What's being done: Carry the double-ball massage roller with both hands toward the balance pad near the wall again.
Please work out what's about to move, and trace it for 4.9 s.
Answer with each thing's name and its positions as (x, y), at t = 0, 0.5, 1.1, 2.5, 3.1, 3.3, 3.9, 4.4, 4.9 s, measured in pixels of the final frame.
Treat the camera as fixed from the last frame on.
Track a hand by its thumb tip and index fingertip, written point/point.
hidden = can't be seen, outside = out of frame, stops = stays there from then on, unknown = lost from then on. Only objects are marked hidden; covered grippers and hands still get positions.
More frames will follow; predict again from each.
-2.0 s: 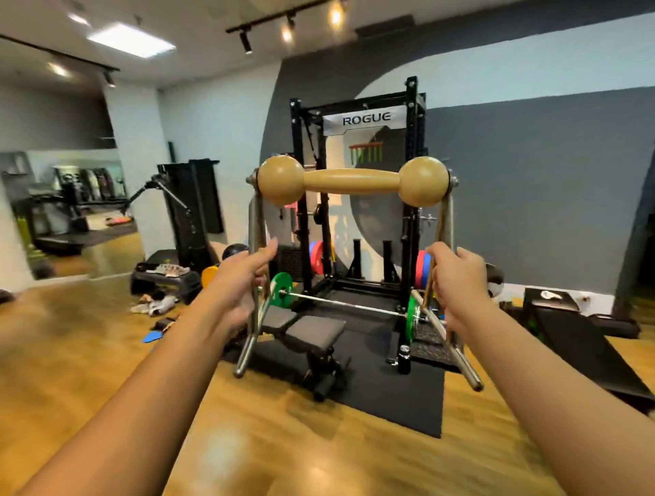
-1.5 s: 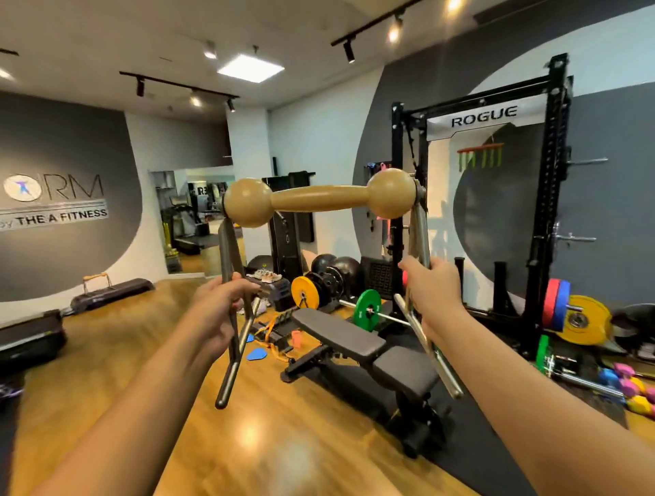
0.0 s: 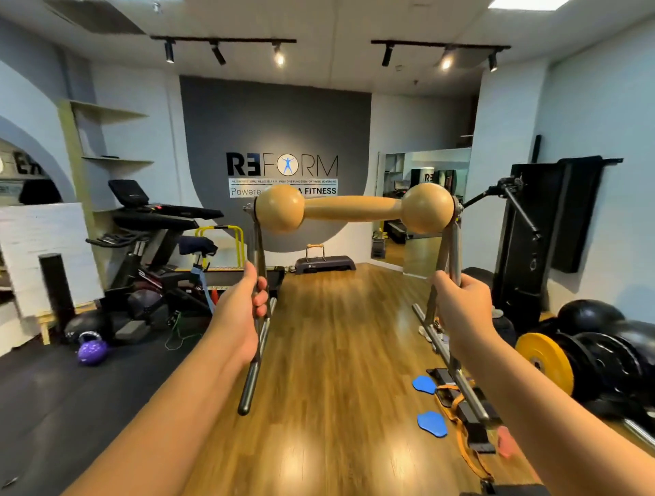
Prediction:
wooden double-ball massage roller on metal stand: (353, 209) (347, 195) (342, 187) (332, 187) (334, 186) (336, 186) (335, 189) (336, 192) (336, 197)
left hand: (247, 262)/(263, 285) (294, 223)/(301, 233) (308, 204)/(313, 210) (318, 195)/(317, 197) (322, 195)/(321, 196) (324, 194)/(323, 196) (324, 195)/(324, 197) (326, 199)/(326, 200) (327, 203)/(327, 203)
right hand: (433, 277)/(437, 290) (391, 229)/(393, 236) (369, 208)/(371, 212) (347, 197)/(347, 199) (347, 196)/(346, 197) (348, 195)/(347, 196) (345, 196)/(344, 197) (346, 198)/(345, 199) (345, 202)/(345, 203)

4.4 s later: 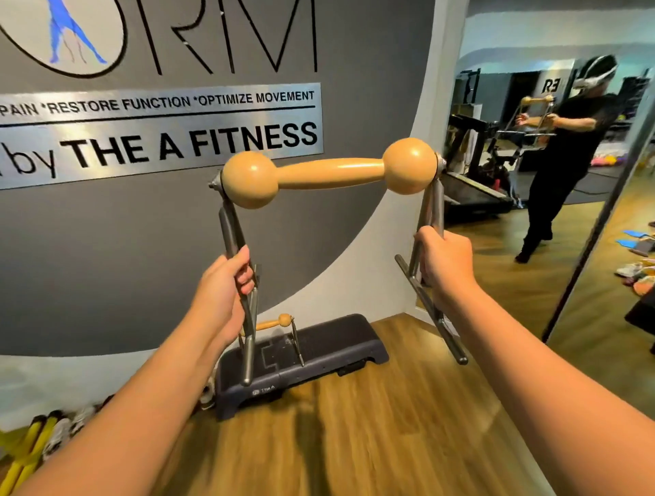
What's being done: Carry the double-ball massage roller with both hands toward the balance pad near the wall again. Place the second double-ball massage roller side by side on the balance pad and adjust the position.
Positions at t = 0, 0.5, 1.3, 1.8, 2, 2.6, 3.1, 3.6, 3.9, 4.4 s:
wooden double-ball massage roller on metal stand: (331, 173) (326, 176) (331, 234) (334, 277) (335, 289) (334, 301) (333, 304) stops
left hand: (247, 252)/(242, 258) (279, 226)/(278, 231) (307, 262)/(306, 266) (313, 300)/(312, 302) (315, 311)/(314, 313) (315, 318)/(315, 323) (313, 320)/(315, 325) (317, 317)/(315, 319) (317, 323)/(309, 323) (298, 296)/(290, 292)
right hand: (421, 232)/(416, 243) (375, 207)/(377, 216) (360, 251)/(362, 256) (360, 290)/(360, 294) (360, 300)/(360, 304) (357, 311)/(358, 314) (355, 314)/(356, 316) (354, 319)/(355, 319) (345, 321)/(350, 327) (334, 286)/(336, 288)

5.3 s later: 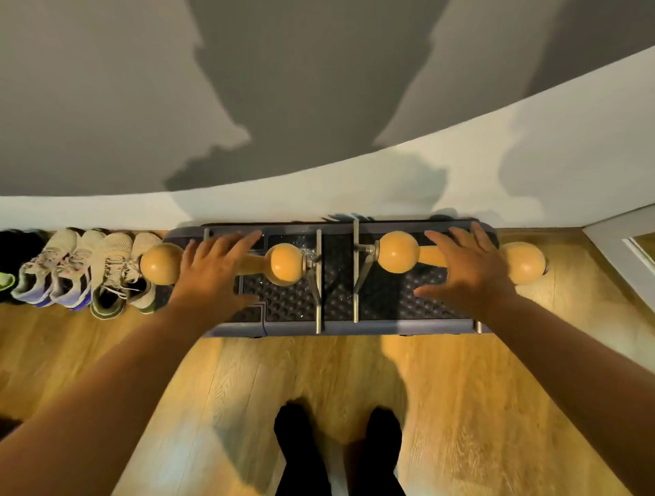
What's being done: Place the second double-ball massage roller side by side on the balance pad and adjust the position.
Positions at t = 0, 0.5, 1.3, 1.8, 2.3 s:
wooden double-ball massage roller on metal stand: (455, 258) (458, 258) (435, 265) stops
wooden double-ball massage roller on metal stand: (223, 264) (223, 265) (234, 262) (240, 263) (240, 262)
left hand: (256, 299)/(253, 231) (260, 275)/(244, 270) (270, 265)/(253, 269) (277, 268)/(257, 270) (278, 268)/(260, 268)
right hand: (415, 290)/(431, 232) (419, 266)/(433, 267) (405, 268)/(406, 267) stops

